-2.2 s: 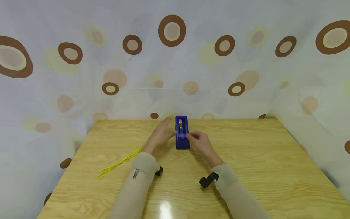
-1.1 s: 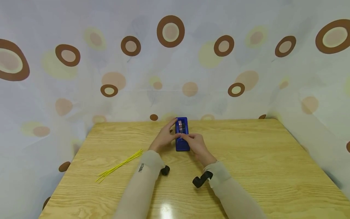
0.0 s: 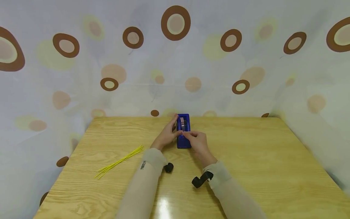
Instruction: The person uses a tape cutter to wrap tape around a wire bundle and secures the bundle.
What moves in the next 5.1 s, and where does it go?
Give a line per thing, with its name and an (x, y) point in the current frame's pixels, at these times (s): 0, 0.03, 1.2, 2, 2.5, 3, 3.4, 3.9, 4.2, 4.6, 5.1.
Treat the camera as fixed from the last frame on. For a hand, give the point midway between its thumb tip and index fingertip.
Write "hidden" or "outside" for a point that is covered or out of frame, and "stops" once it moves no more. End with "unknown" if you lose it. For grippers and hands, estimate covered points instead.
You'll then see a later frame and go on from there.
clear tape strip: (183, 130) (183, 130) (184, 133) (184, 137) (185, 139) (185, 143) (185, 146) stops
right hand: (187, 132) (187, 132) (188, 137) (188, 145) (190, 149) (189, 154) (189, 160) (189, 162) stops

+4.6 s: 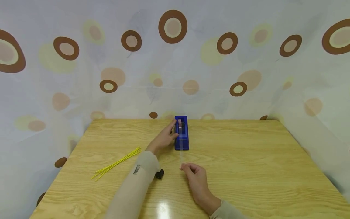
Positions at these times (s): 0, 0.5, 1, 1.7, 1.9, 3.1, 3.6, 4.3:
left hand: (181, 125) (177, 126) (176, 129) (169, 132) (165, 133) (141, 142) (131, 147) (127, 152)

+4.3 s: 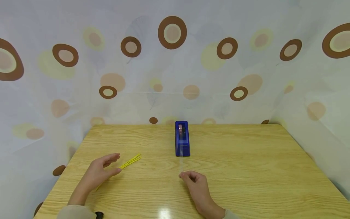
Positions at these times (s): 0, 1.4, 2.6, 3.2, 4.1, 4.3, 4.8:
yellow wire bundle: (118, 169) (118, 169) (118, 167) (115, 166) (116, 164) (119, 165) (128, 164)
left hand: (127, 159) (125, 165) (127, 165) (124, 163) (125, 163) (128, 163) (135, 162)

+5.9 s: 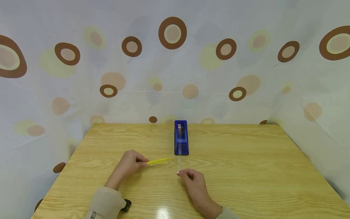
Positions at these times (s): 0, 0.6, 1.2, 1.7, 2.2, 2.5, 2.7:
yellow wire bundle: (145, 163) (154, 163) (161, 162) (166, 163) (171, 164) (174, 165) (176, 165)
left hand: (153, 160) (161, 161) (167, 161) (171, 161) (176, 163) (180, 163) (181, 164)

